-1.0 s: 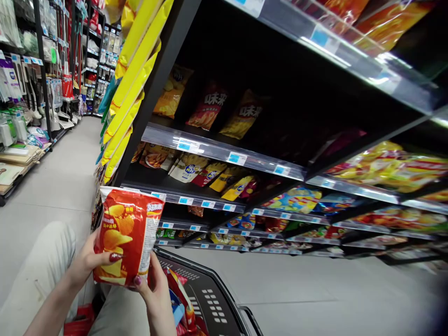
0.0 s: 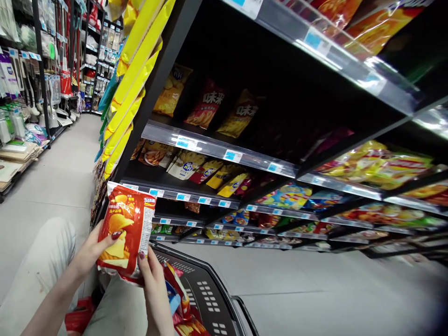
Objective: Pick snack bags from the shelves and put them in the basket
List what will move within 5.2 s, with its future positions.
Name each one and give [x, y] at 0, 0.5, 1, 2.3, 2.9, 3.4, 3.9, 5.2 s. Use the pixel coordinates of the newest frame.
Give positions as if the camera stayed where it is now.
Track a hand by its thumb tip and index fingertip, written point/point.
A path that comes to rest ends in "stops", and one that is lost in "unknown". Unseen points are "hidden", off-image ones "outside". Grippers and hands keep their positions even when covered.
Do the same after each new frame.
red potato chip bag: [127, 231] [126, 235] [127, 236] [131, 233] [132, 234] [127, 231] [125, 234] [139, 225]
left hand: [119, 232]/[119, 218] [121, 230]/[121, 223] [123, 231]/[121, 223] [122, 250]/[121, 219] [123, 251]/[122, 220] [120, 235]/[118, 216] [119, 230]/[119, 222] [119, 236]/[114, 212]
right hand: [138, 251]/[135, 236] [143, 248]/[135, 236] [144, 248]/[135, 237] [144, 258]/[142, 239] [143, 259]/[142, 240] [154, 256]/[144, 239] unknown

